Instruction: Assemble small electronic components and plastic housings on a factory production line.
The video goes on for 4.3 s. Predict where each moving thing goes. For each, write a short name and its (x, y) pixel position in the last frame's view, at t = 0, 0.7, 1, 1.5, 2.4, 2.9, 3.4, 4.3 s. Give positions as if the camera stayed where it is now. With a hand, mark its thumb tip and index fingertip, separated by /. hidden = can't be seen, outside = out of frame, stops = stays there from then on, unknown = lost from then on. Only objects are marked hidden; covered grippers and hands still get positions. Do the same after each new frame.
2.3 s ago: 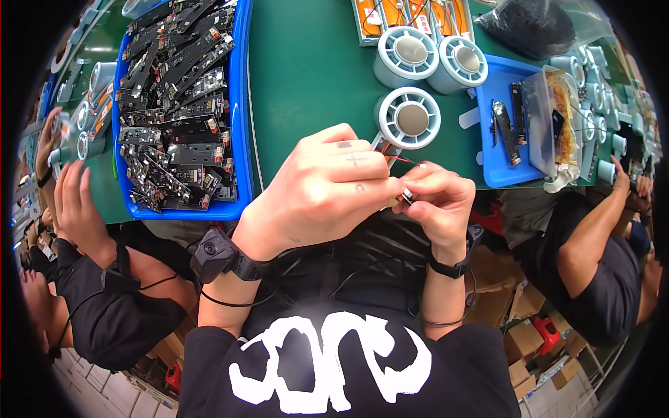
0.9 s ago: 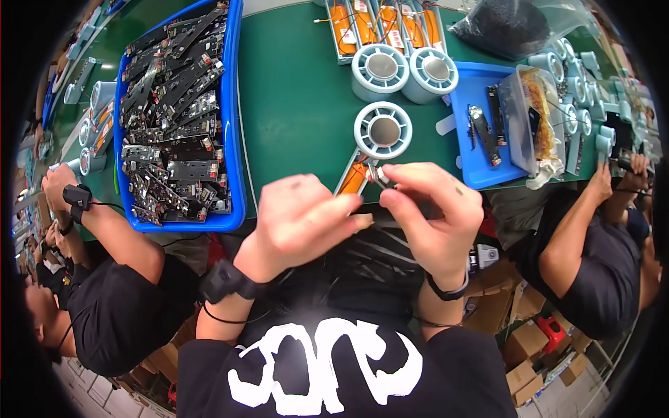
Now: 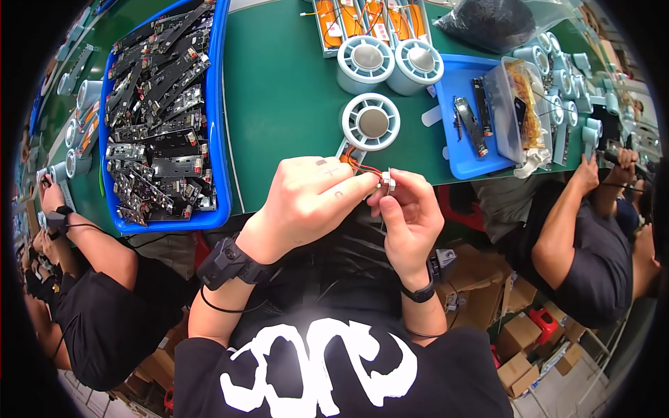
narrow black circuit board: (389, 183) (387, 185) (385, 181) (379, 179) (380, 186) (377, 185) (376, 174) (382, 169)
left hand: (363, 189)/(368, 179) (361, 189)/(361, 184) (363, 183)/(367, 176) (358, 185)/(359, 178) (352, 185)/(373, 172) (353, 189)/(365, 175) (336, 172)/(340, 146) (337, 174)/(349, 151)
right hand: (382, 197)/(390, 168) (384, 198)/(392, 175) (384, 196)/(387, 172) (379, 194)/(382, 169) (379, 197)/(378, 175) (379, 195)/(374, 175) (377, 184)/(372, 162) (377, 177)/(382, 159)

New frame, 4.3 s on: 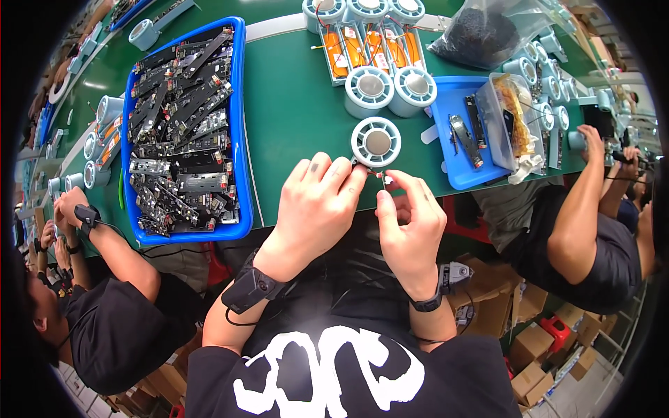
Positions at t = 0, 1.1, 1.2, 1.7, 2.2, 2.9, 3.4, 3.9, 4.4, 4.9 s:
light blue handheld fan housing with orange battery: (369, 159) (361, 162) (361, 163) (360, 164) (360, 165) (276, 20) outside outside stops
narrow black circuit board: (387, 184) (367, 200) (366, 200) (370, 197) (370, 194) hidden hidden hidden hidden outside
light blue handheld fan housing with orange battery: (331, 36) (331, 36) (331, 36) (331, 36) (331, 36) (331, 36) (331, 36) (330, 33) (293, 36) (311, 150)
left hand: (347, 190)/(358, 169) (341, 213)/(349, 175) (345, 216)/(353, 178) (350, 214)/(361, 181) (353, 215)/(365, 182) (331, 223)/(337, 189) (349, 176)/(345, 152) (363, 221)/(328, 241) (210, 159)/(204, 154) (208, 173)/(205, 169)
right hand: (383, 191)/(386, 175) (367, 194)/(374, 175) (367, 193)/(375, 176) (371, 187)/(381, 177) (374, 178)/(388, 172) (319, 61)/(334, 53) outside (320, 23)/(324, 5) (293, 33)/(286, 13) (304, 137)/(312, 112)

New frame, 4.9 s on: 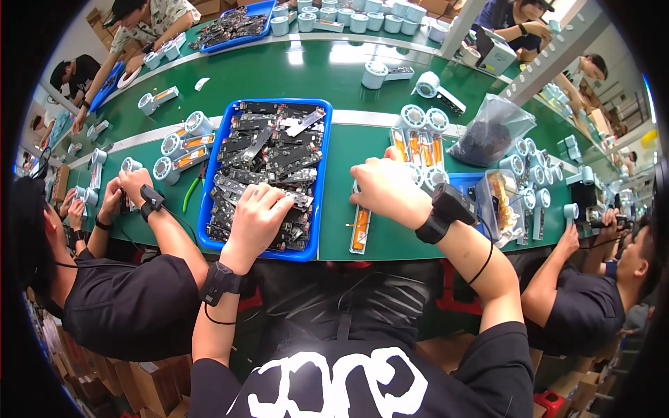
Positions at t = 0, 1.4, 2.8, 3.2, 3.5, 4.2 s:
narrow black circuit board: (293, 199) (355, 224) (360, 234) (358, 218) (355, 217) (364, 223)
left hand: (284, 207)/(285, 203) (361, 230)/(348, 223) (358, 226)/(355, 208) (358, 225)/(355, 205) (356, 224)/(352, 205) (358, 226)/(363, 212)
right hand: (358, 200)/(366, 184) (363, 220)/(364, 213) (371, 209)/(372, 199) (371, 214)/(369, 204) (364, 215)/(364, 208) (369, 218)/(371, 211)

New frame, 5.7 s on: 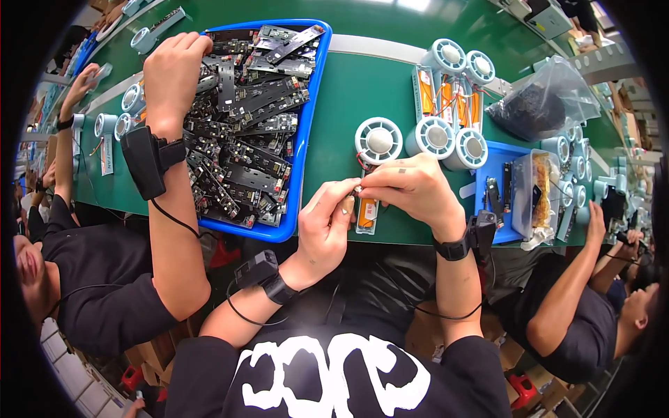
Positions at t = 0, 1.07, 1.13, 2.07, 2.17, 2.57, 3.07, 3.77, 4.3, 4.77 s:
narrow black circuit board: (354, 195) (339, 205) (341, 203) (373, 216) (380, 220) (410, 197) (408, 194) (400, 194) stops
left hand: (349, 202)/(357, 183) (355, 209)/(346, 185) (360, 207)/(350, 184) (355, 224)/(362, 188) (352, 225)/(359, 189) (360, 172)/(362, 154) (380, 196)/(385, 184) (381, 191)/(387, 186) (379, 194)/(383, 187) (378, 195)/(380, 191)
right hand: (365, 193)/(367, 185) (373, 2)/outside outside (373, 219)/(381, 177) (380, 221)/(390, 178) (403, 210)/(407, 171) (404, 204)/(407, 178) (396, 208)/(400, 183) (392, 209)/(405, 186) (388, 211)/(397, 193)

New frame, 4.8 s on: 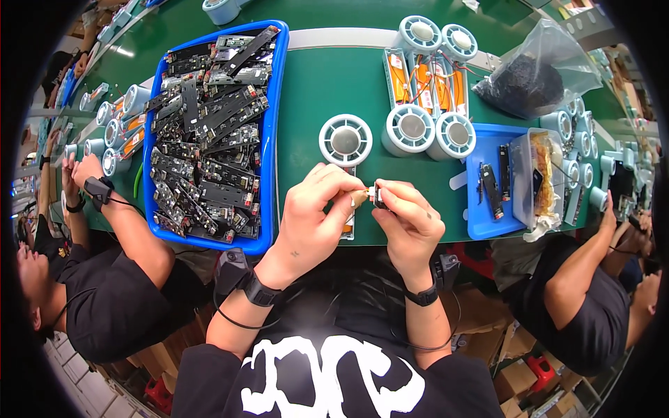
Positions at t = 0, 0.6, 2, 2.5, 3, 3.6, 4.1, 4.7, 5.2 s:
narrow black circuit board: (377, 196) (381, 197) (375, 191) (393, 197) (383, 192) (366, 187) (374, 188) (388, 195) (389, 190)
left hand: (356, 195)/(357, 190) (357, 189)/(360, 187) (347, 207)/(339, 188) (343, 211)/(338, 196) (344, 212)/(341, 204) (337, 193)/(340, 183) (344, 194)/(354, 184) (365, 200)/(364, 193) (369, 194)/(364, 189)
right hand: (371, 210)/(376, 191) (374, 212)/(377, 191) (376, 204)/(369, 178) (390, 189)/(383, 166) (379, 196)/(380, 170) (351, 191)/(363, 166) (362, 189)/(369, 166) (383, 208)/(391, 184) (381, 208)/(388, 183)

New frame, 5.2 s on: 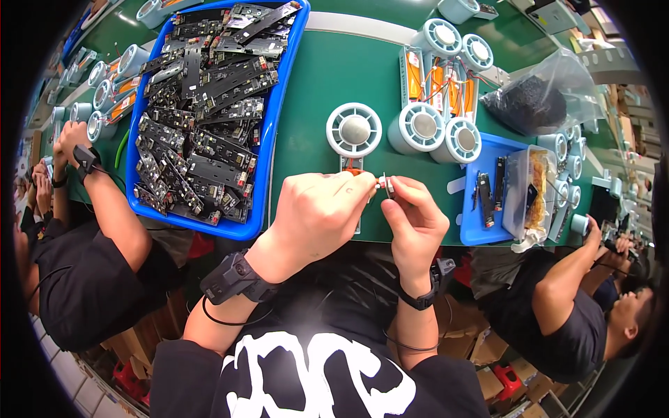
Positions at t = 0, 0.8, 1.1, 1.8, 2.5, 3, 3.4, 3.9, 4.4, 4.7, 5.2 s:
narrow black circuit board: (388, 187) (385, 186) (387, 185) (385, 185) (379, 189) (377, 190) (376, 191) (377, 189) (367, 195) stops
left hand: (369, 188)/(365, 182) (362, 191)/(361, 184) (368, 186)/(364, 183) (365, 186)/(363, 182) (361, 188)/(372, 177) (359, 196)/(374, 180) (364, 191)/(370, 178) (360, 192)/(366, 180) (353, 196)/(353, 188) (354, 201)/(347, 190) (351, 199)/(360, 185)
right hand: (377, 204)/(389, 180) (382, 203)/(386, 179) (388, 203)/(388, 177) (385, 200)/(385, 176) (379, 201)/(379, 177) (383, 200)/(384, 181) (379, 202)/(382, 188) (379, 201)/(381, 188) (375, 206)/(377, 194) stops

